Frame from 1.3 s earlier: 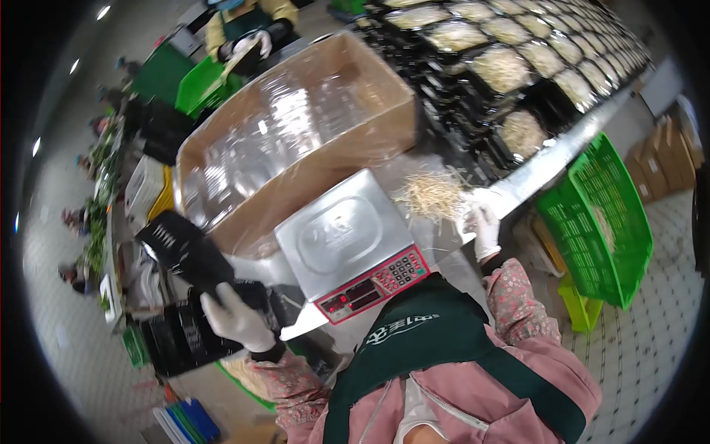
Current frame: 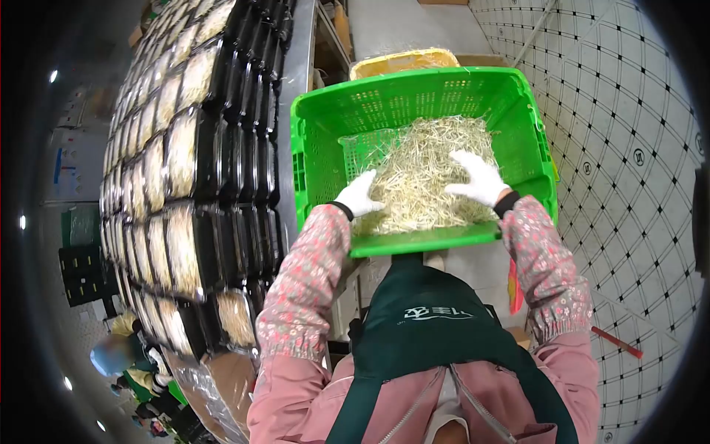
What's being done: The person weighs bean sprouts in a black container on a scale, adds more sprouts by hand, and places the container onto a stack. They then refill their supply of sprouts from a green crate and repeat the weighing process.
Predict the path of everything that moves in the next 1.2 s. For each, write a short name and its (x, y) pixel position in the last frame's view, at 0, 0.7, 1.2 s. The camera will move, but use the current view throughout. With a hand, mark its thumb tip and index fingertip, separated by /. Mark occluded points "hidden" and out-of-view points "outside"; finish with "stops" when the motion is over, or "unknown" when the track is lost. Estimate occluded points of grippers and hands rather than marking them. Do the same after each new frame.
bunch of bean sprouts: (422, 183) (407, 152) (449, 118)
left hand: (383, 207)/(373, 170) (405, 187)/(398, 176) (441, 158)/(430, 129)
right hand: (448, 190)/(453, 156) (418, 181)/(414, 172) (455, 139)/(467, 122)

